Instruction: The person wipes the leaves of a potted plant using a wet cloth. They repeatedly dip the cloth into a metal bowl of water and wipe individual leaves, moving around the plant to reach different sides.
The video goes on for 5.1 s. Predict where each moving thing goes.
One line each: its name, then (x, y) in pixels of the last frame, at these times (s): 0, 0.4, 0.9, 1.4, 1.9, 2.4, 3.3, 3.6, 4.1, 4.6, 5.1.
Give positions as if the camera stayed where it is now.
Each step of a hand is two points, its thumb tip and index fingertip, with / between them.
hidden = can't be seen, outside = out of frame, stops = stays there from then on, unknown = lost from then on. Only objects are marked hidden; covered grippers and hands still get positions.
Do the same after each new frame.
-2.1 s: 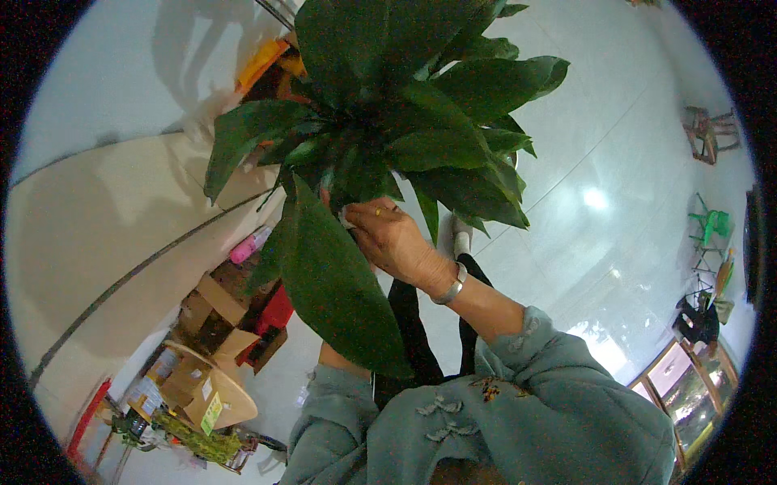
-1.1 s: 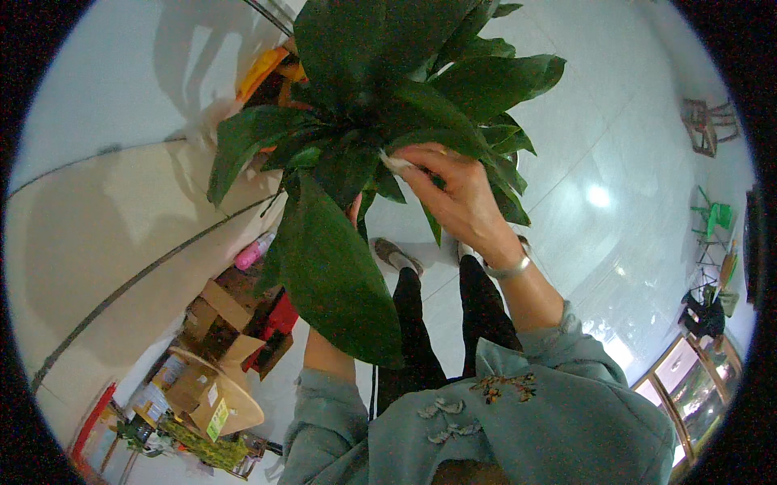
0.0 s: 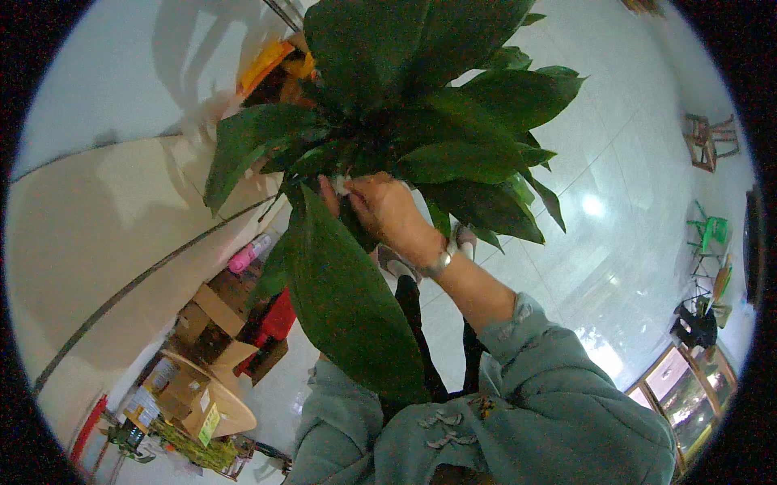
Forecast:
small white cloth: (341, 186) (349, 164) (358, 143) (364, 167) (357, 237) (389, 232) (464, 221) (439, 205) (443, 234) (445, 258) (447, 277)
left hand: (329, 190)/(349, 159) (346, 198)/(378, 172) (334, 192)/(348, 158) (338, 219)/(347, 185) (359, 245)/(363, 212) (372, 274)/(371, 241) (414, 179)/(435, 169) (418, 160)/(428, 150) (419, 188)/(423, 179) (403, 207)/(419, 187) (426, 228)/(439, 205)
right hand: (354, 200)/(351, 189) (353, 284)/(342, 260) (366, 153)/(366, 152) (368, 168)/(370, 165) (369, 259)/(362, 241) (375, 305)/(367, 283) (480, 230)/(471, 216) (459, 211)/(451, 203) (418, 192)/(416, 188) (431, 191)/(432, 187) (460, 290)/(460, 283)

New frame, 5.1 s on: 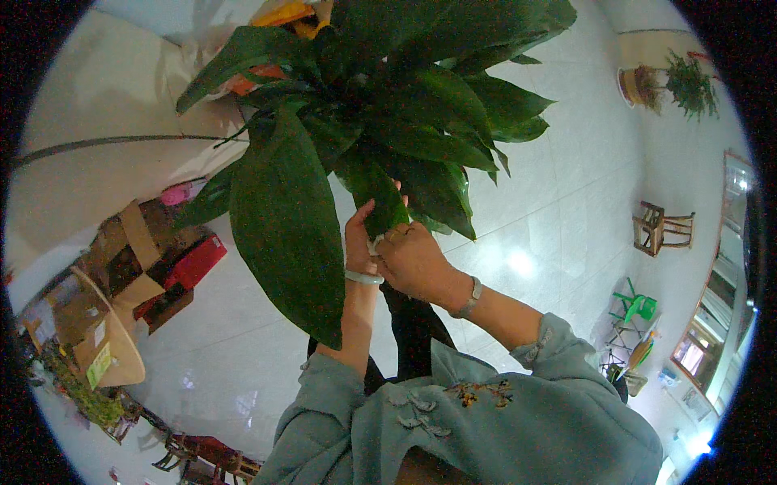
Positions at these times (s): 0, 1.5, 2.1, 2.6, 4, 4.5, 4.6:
small white cloth: (375, 245) hidden (419, 249) (490, 185) (388, 127) (393, 168) (398, 179)
left hand: (367, 198)/(385, 182) (389, 242)/(390, 214) (371, 263)/(362, 231) (437, 161)/(430, 165) (390, 141)/(399, 135) (378, 157)/(390, 145) (381, 162)/(394, 149)
right hand: (385, 261)/(386, 255) (389, 225)/(394, 223) (432, 256)/(433, 256) (496, 178)/(488, 177) (392, 132)/(395, 132) (402, 169)/(405, 168) (406, 181)/(410, 180)

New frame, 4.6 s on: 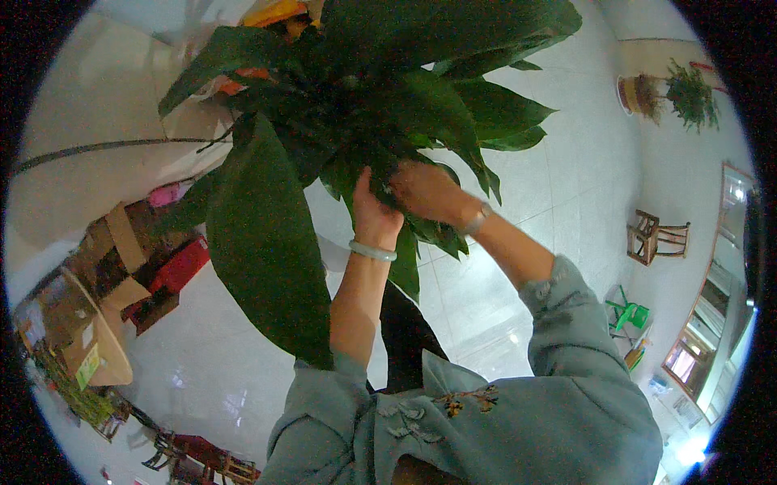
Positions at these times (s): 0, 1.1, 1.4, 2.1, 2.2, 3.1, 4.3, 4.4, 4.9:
small white cloth: (388, 188) (392, 240) (389, 185) (394, 247) (405, 245) (452, 223) (410, 180) stops
left hand: (371, 169)/(385, 156) (372, 210)/(389, 195) (376, 220)/(385, 203) (389, 258)/(396, 233) (394, 265)/(402, 236) (420, 271)/(426, 263) (413, 174)/(417, 179) stops
right hand: (397, 190)/(401, 189) (402, 246)/(398, 240) (398, 197)/(397, 194) (396, 240)/(392, 238) (411, 239)/(401, 236) (457, 225)/(453, 219) (412, 185)/(412, 183) (418, 184)/(420, 182) (410, 187)/(414, 183)

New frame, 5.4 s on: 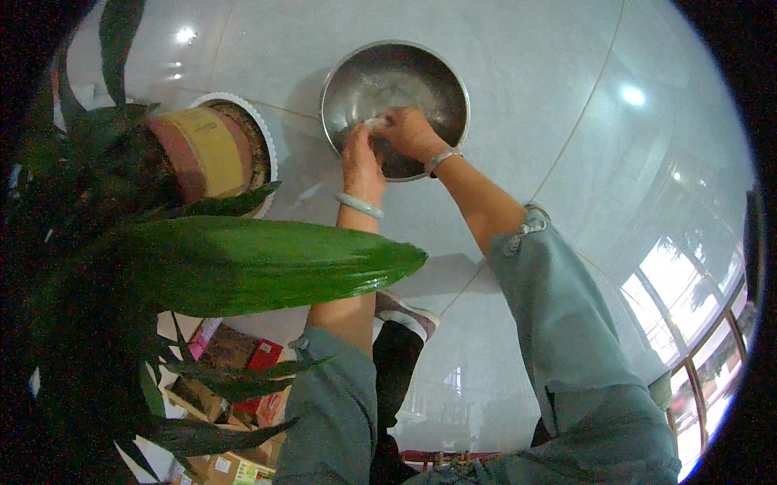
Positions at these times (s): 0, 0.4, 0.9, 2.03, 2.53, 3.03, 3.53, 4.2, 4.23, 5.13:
small white cloth: (375, 125) (387, 125) (384, 132) hidden hidden hidden hidden outside outside (141, 398)

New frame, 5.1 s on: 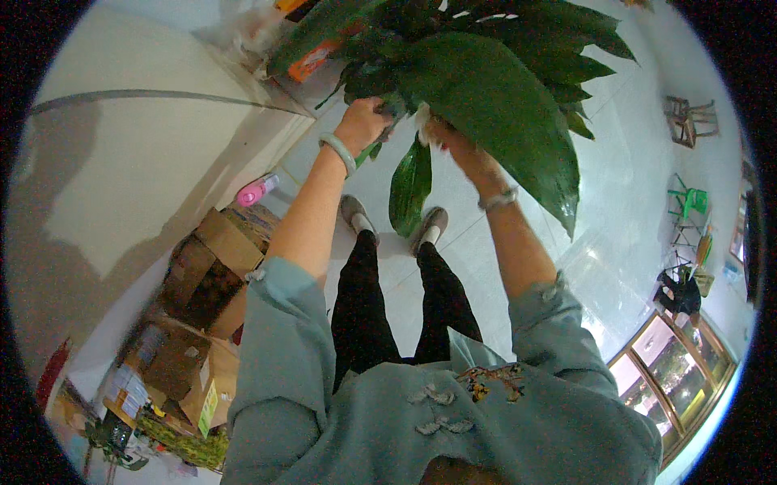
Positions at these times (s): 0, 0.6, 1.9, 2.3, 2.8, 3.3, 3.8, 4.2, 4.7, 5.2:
small white cloth: (424, 121) (387, 85) (402, 105) (400, 115) (376, 170) (394, 111) (404, 170) (401, 108) (350, 185) (359, 159)
left hand: (391, 118)/(390, 110) (374, 152)/(383, 144) (369, 96)/(393, 92) (391, 110)/(402, 108) (389, 113)/(399, 111) (388, 128)/(391, 115) (342, 122)/(313, 105) (358, 117)/(373, 116) (337, 132)/(379, 144) (336, 152)/(371, 150)
right hand: (437, 124)/(440, 117) (397, 89)/(387, 80) (413, 116)/(402, 104) (408, 120)/(401, 111) (381, 171)/(381, 162) (403, 119)/(405, 118) (407, 169)/(406, 164) (396, 109)/(401, 106) (360, 199)/(353, 184) (367, 170)/(364, 159)

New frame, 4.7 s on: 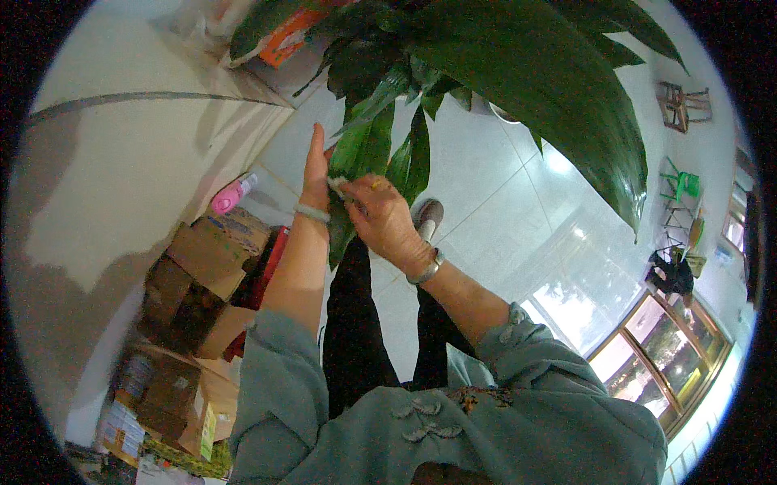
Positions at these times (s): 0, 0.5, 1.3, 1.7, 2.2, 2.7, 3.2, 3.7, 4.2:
small white cloth: (340, 188) (350, 155) (423, 57) (442, 44) (457, 50) (445, 24) (440, 28) (434, 24) (428, 20)
left hand: (321, 122)/(372, 134) (322, 148)/(364, 144) (431, 114)/(430, 86) (438, 72)/(427, 62) (427, 75)/(428, 70) (435, 78)/(441, 73) (430, 58)/(435, 47) (407, 44)/(419, 37) (345, 0)/(366, 26)
right hand: (352, 204)/(343, 187) (361, 169)/(357, 155) (466, 69)/(438, 50) (450, 67)/(436, 53) (472, 74)/(462, 60) (458, 38)/(458, 29) (456, 23)/(449, 12) (454, 29)/(449, 20) (435, 26)/(434, 22)

